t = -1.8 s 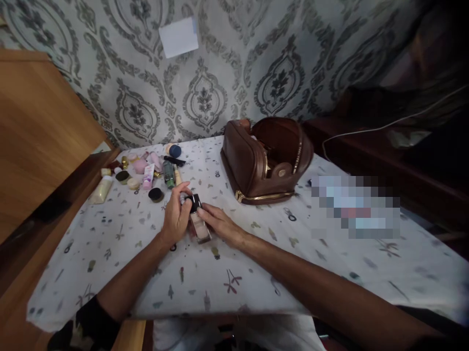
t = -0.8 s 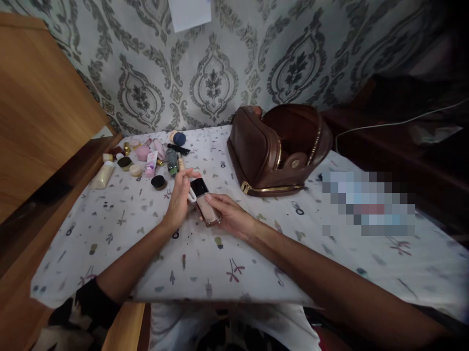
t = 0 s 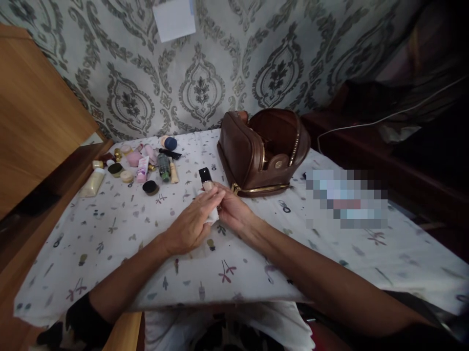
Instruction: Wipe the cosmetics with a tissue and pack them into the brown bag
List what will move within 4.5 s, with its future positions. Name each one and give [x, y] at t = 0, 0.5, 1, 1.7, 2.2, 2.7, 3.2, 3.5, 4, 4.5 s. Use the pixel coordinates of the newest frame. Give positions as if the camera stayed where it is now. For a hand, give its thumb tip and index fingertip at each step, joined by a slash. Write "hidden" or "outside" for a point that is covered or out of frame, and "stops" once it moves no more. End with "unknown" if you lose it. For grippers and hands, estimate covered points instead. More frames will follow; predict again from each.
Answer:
foundation bottle with black cap: [207, 184] [202, 201] [208, 185] [208, 192] [209, 197] [216, 180] [207, 185] [210, 187] [200, 202] [197, 199]
white tissue: [213, 214] [184, 189] [211, 203] [198, 198] [197, 195] [206, 208] [199, 214] [187, 200] [183, 205] [180, 203]
left hand: [209, 219]/[223, 196] [188, 190]/[184, 172] [215, 219]/[223, 213] [200, 199]/[199, 192] [199, 198]/[199, 192] [211, 208]/[206, 199] [211, 204]/[205, 196] [195, 188]/[190, 185] [193, 189]/[191, 191] [188, 184]/[185, 190]
right hand: [208, 184]/[213, 186] [198, 191]/[196, 197] [209, 179]/[207, 187] [207, 182]/[210, 186] [203, 183]/[201, 189] [219, 170]/[215, 180] [211, 178]/[208, 182] [212, 175]/[206, 185] [196, 192]/[193, 202] [191, 198]/[191, 198]

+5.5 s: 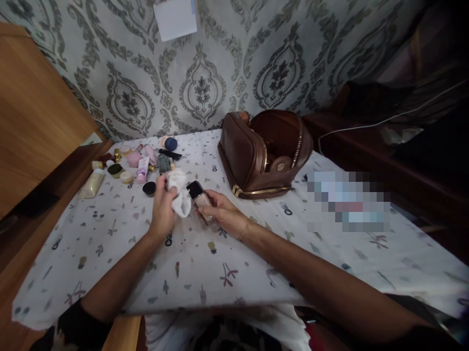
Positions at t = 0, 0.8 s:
left hand: [177, 186]/[179, 175] [180, 183]/[185, 186]

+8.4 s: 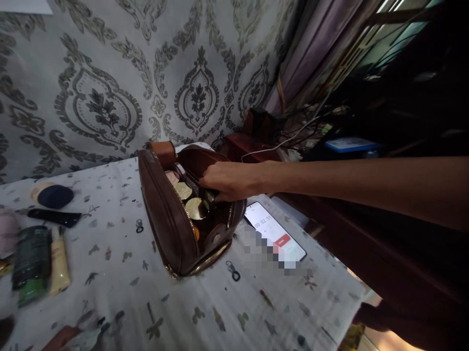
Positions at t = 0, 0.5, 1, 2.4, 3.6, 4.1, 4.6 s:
white tissue: hidden hidden hidden [167, 218] outside outside outside

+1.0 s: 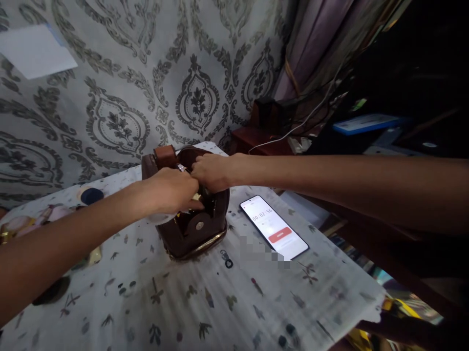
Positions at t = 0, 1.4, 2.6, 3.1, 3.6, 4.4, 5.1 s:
white tissue: hidden [161, 209] [103, 331] [29, 346] outside outside outside

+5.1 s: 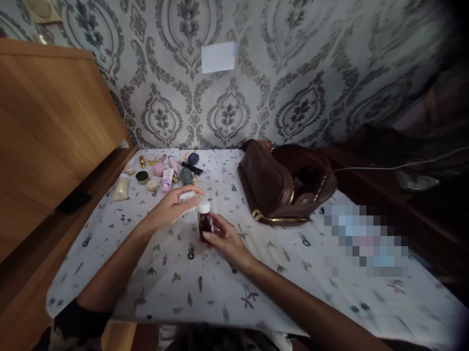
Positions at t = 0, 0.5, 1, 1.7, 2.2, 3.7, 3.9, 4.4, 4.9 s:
white tissue: [187, 199] [206, 204] [201, 211] [221, 222] [208, 218] [201, 214] [211, 221] [200, 212] [205, 219]
dark red bottle with white cap: [205, 222] [217, 219] [215, 219] [226, 207] [219, 217] [216, 217] [221, 211] [214, 218] [223, 210]
left hand: [200, 194]/[203, 195] [218, 205]/[215, 199] [204, 202]/[212, 204] [225, 225]/[221, 199] [216, 213]/[209, 201] [205, 204]/[209, 213] [219, 217]/[213, 201] [205, 203]/[204, 207] [215, 212]/[213, 197]
right hand: [202, 231]/[201, 216] [211, 232]/[211, 216] [223, 221]/[211, 221] [232, 209]/[223, 210] [222, 221]/[210, 221] [223, 222]/[214, 224] [227, 215]/[216, 219] [218, 222]/[211, 222] [226, 215]/[221, 212]

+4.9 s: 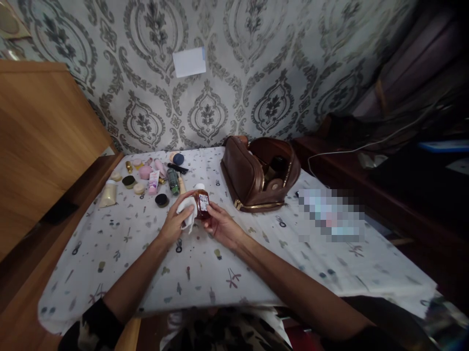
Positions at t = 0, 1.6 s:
left hand: [195, 205]/[194, 192] [191, 200]/[199, 202]
right hand: [204, 206]/[202, 205] [198, 219]/[198, 199]

